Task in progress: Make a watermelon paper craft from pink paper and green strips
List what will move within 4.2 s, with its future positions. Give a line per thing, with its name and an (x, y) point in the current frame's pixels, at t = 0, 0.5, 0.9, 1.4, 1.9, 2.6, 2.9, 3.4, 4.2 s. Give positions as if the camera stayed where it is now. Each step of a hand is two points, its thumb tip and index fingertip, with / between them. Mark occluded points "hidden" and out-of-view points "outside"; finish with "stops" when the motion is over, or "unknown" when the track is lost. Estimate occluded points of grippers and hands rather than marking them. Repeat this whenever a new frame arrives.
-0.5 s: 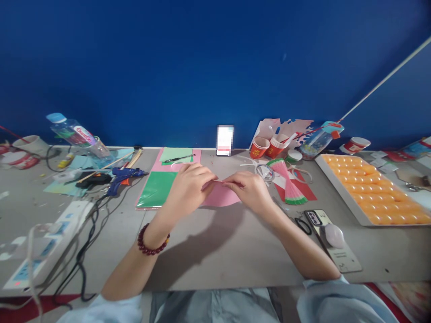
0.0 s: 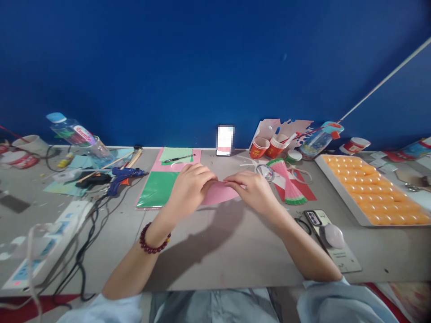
pink paper with green edge strips: (220, 194) (221, 199) (220, 205) (225, 214) (219, 210) (218, 208) (217, 207) (219, 211) (227, 200)
left hand: (216, 179)/(217, 185) (221, 183)/(220, 189) (218, 184)/(218, 192) (221, 188)/(218, 196) (212, 186)/(213, 192) (225, 186)/(223, 193) (221, 185)/(221, 191) (218, 183)/(217, 189) (201, 183)/(205, 186)
right hand: (228, 182)/(222, 184) (229, 183)/(224, 188) (232, 184)/(229, 191) (234, 187)/(230, 195) (234, 185)/(231, 189) (233, 186)/(232, 191) (234, 186)/(231, 186) (236, 181)/(235, 185) (243, 180)/(243, 182)

